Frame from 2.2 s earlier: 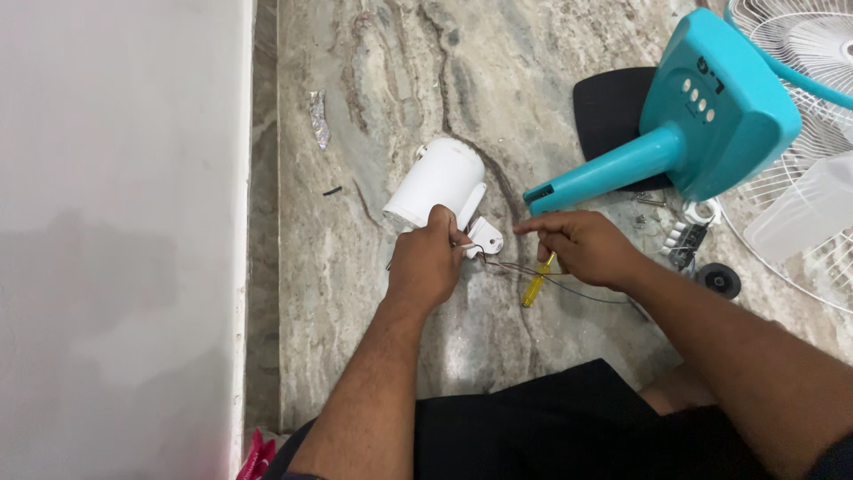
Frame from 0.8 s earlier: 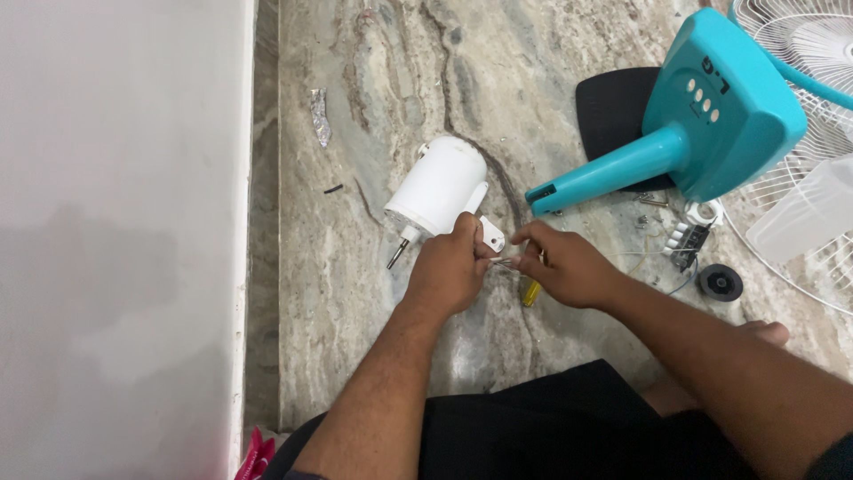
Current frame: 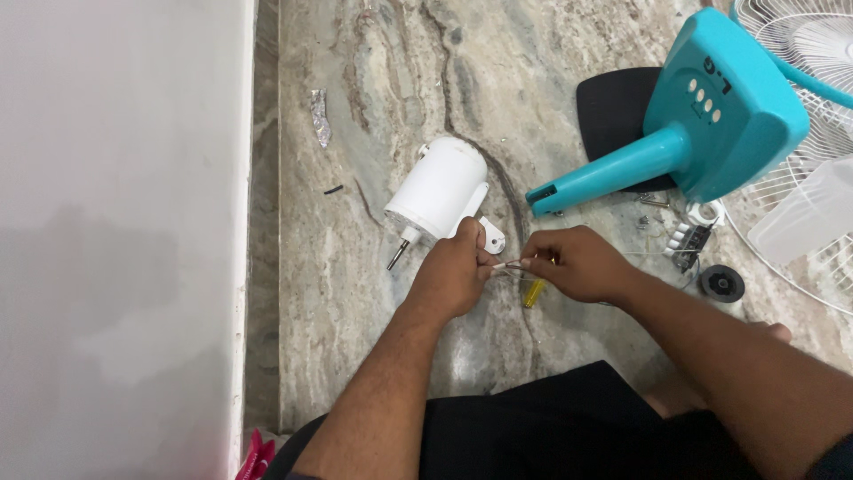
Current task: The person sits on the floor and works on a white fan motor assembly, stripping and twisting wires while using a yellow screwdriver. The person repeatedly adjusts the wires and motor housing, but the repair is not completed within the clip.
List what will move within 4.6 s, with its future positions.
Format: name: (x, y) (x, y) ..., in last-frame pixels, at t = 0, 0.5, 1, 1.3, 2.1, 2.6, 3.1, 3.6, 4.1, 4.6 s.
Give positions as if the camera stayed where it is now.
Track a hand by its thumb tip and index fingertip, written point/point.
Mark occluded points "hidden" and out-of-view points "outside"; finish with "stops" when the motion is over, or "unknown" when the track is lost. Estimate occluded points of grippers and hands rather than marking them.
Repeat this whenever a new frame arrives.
white wire sleeve: (497, 267) (504, 272) (502, 271) (503, 271) (439, 244) (434, 220) (416, 216) (416, 217) (420, 213) (434, 230)
left hand: (490, 269)/(479, 249) (497, 273)/(484, 251) (491, 273)/(482, 249) (496, 273)/(482, 250) (376, 191)/(341, 196) (440, 215)/(429, 203) (447, 225)/(450, 219) (448, 223)/(453, 225) (468, 230)/(464, 226) (470, 239)/(465, 230)
right hand: (528, 267)/(531, 267) (517, 276)/(520, 261) (516, 270)/(518, 264) (516, 271)/(510, 260) (540, 244)/(537, 247) (537, 246)/(534, 247) (534, 252)/(530, 252) (522, 262)/(520, 257) (520, 265)/(514, 262) (520, 270)/(527, 262)

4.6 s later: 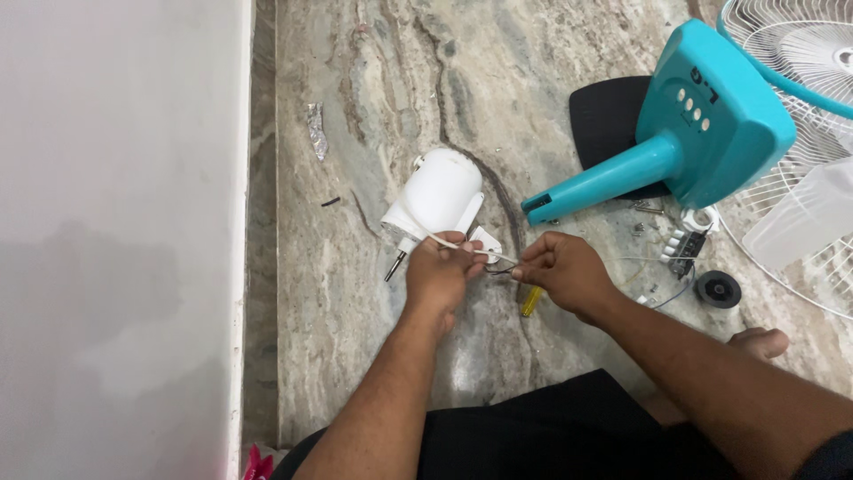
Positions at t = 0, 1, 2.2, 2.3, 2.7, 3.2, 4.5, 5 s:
white wire sleeve: (433, 237) (424, 225) (423, 239) (423, 239) (425, 235) (431, 235) (427, 225) (422, 224)
left hand: (469, 246)/(464, 238) (482, 247)/(467, 237) (486, 255)/(473, 244) (486, 255)/(475, 243) (488, 257)/(475, 244) (490, 260)/(477, 244) stops
right hand: (519, 276)/(526, 267) (522, 269)/(519, 268) (511, 270)/(509, 264) (511, 270)/(510, 262) (512, 276)/(510, 272) (509, 277)/(515, 274) (512, 277)/(516, 272) (512, 277)/(505, 266)

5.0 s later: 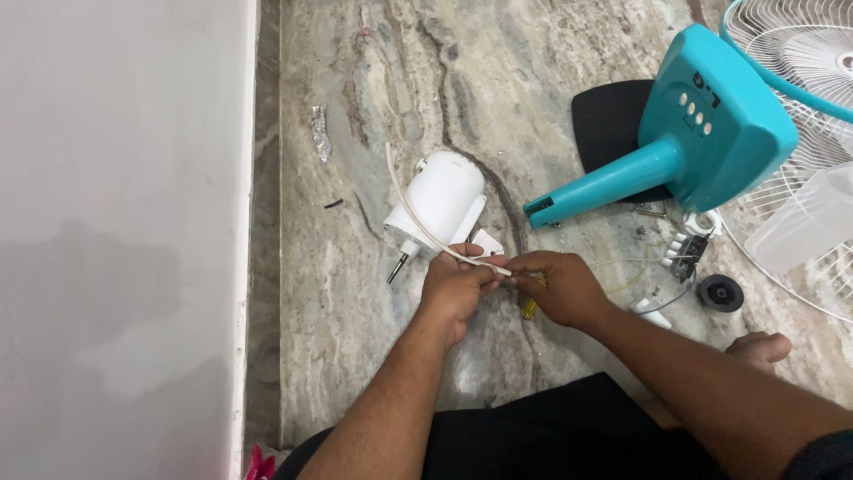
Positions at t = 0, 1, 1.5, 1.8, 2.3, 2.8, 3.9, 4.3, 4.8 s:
white wire sleeve: (422, 228) (420, 217) (437, 225) (433, 228) (437, 232) (440, 227) (435, 257) (440, 255) (426, 216)
left hand: (492, 271)/(480, 251) (487, 272)/(477, 251) (497, 276)/(487, 260) (483, 254)/(481, 251) (488, 264)/(483, 257) (484, 269)/(478, 253) (353, 213)/(365, 210) (349, 214)/(362, 210) (474, 245)/(476, 245)
right hand: (512, 281)/(505, 271) (506, 285)/(496, 277) (506, 292)/(503, 275) (509, 292)/(509, 290) (513, 285)/(512, 282) (511, 294)/(515, 291) (520, 295)/(526, 295) (524, 290)/(526, 287) (513, 277)/(510, 270)

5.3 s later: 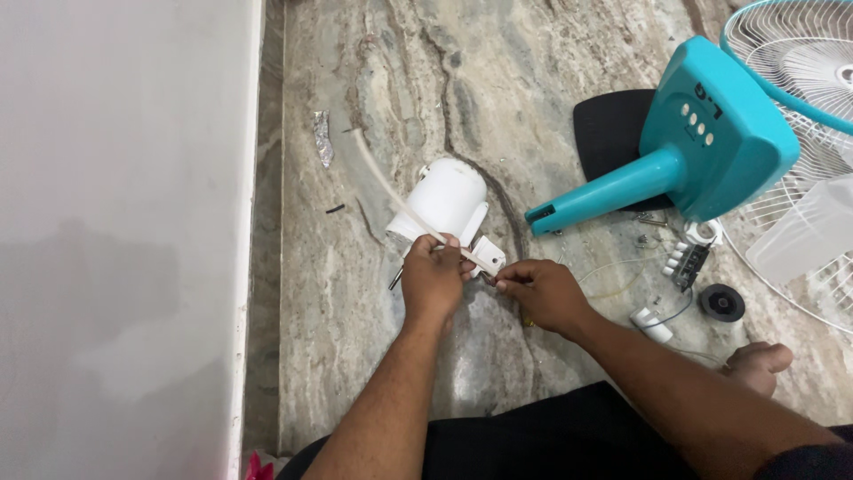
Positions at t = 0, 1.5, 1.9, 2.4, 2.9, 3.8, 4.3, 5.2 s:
white wire sleeve: (411, 213) (424, 208) (441, 212) (437, 230) (427, 280) (423, 266) (429, 287) (468, 347)
bunch of thin motor wires: (496, 280) (502, 281) (502, 280) (504, 292) (500, 289) (500, 282) (504, 284) (535, 309)
left hand: (454, 240)/(457, 241) (487, 269)/(471, 256) (489, 273)/(475, 260) (498, 282)/(480, 279) (383, 211)/(393, 200) (329, 219)/(344, 207) (363, 231)/(362, 219) (492, 308)/(460, 285)
right hand: (502, 288)/(500, 284) (496, 290)/(501, 286) (494, 286)/(501, 283) (500, 298)/(503, 285) (510, 306)/(512, 299) (501, 299)/(505, 290) (510, 304)/(510, 295) (576, 274)/(591, 272)

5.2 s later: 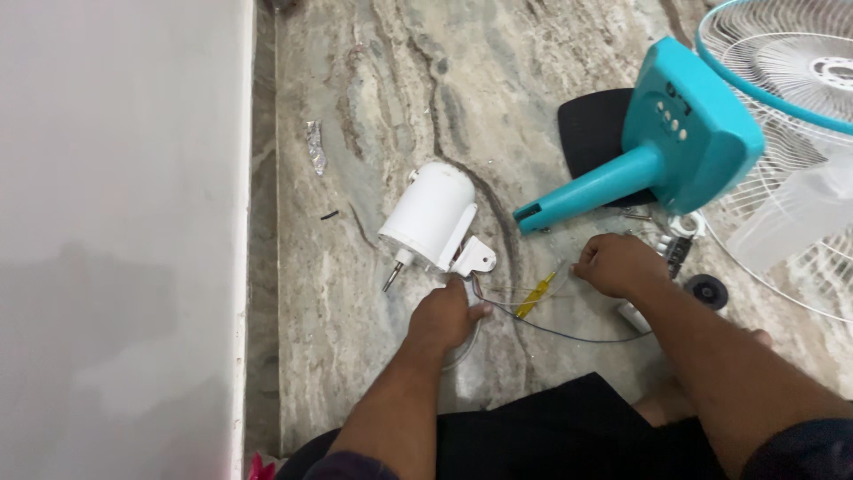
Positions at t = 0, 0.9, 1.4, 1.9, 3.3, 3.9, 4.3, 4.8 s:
white wire sleeve: (467, 347) (453, 296) (460, 284) (476, 285) (487, 294) stops
bunch of thin motor wires: (533, 308) (513, 272) (506, 282) (512, 283) (512, 288) (506, 291) (511, 293) (503, 293)
left hand: (490, 308)/(458, 285) (438, 289)/(436, 281) (441, 287)/(446, 279) (474, 295)/(459, 281) (481, 300)/(474, 286) (488, 294)/(478, 285) stops
right hand: (574, 273)/(589, 271) (597, 251)/(596, 249) (555, 246)/(554, 253) (533, 265)/(530, 274) (527, 281)/(526, 282) (520, 289)/(517, 284) (528, 292)/(531, 289) (511, 295)/(515, 288)

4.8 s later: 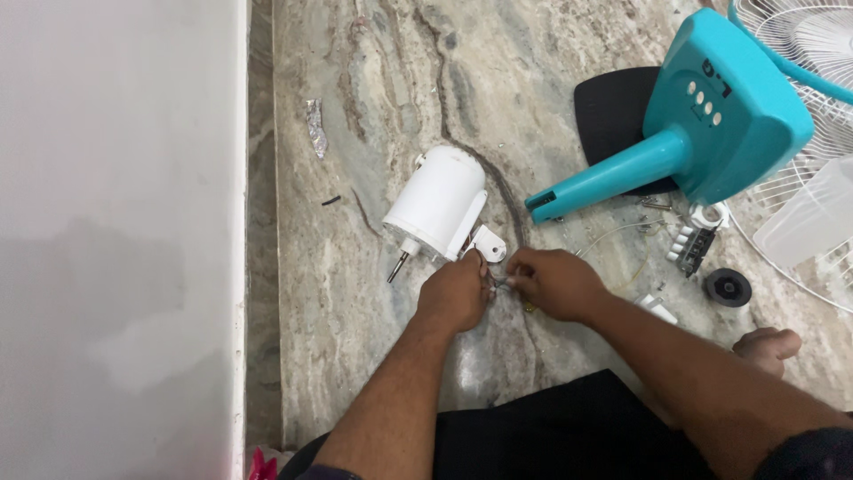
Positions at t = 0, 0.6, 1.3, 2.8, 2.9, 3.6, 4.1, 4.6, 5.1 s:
white wire sleeve: (492, 287) (491, 290) (482, 323) (463, 343) (466, 339) (460, 216) (430, 223) (431, 228) (432, 237)
bunch of thin motor wires: (503, 281) (509, 281) (511, 277) (494, 273) (496, 274) (497, 267) (506, 287) (509, 277) (517, 292)
left hand: (487, 284)/(477, 275) (492, 285)/(479, 278) (496, 288)/(483, 276) (462, 243)/(463, 237) (455, 226)/(447, 221) (461, 217)/(437, 187) (477, 242)/(478, 237) (478, 245)/(483, 243) (481, 256)/(484, 253)
right hand: (511, 282)/(515, 276) (521, 277)/(522, 269) (523, 272)/(522, 267) (502, 291)/(502, 278) (505, 293)/(494, 273) (506, 271)/(506, 267) (513, 284)/(514, 282) (507, 289)/(506, 273) (526, 290)/(527, 288)

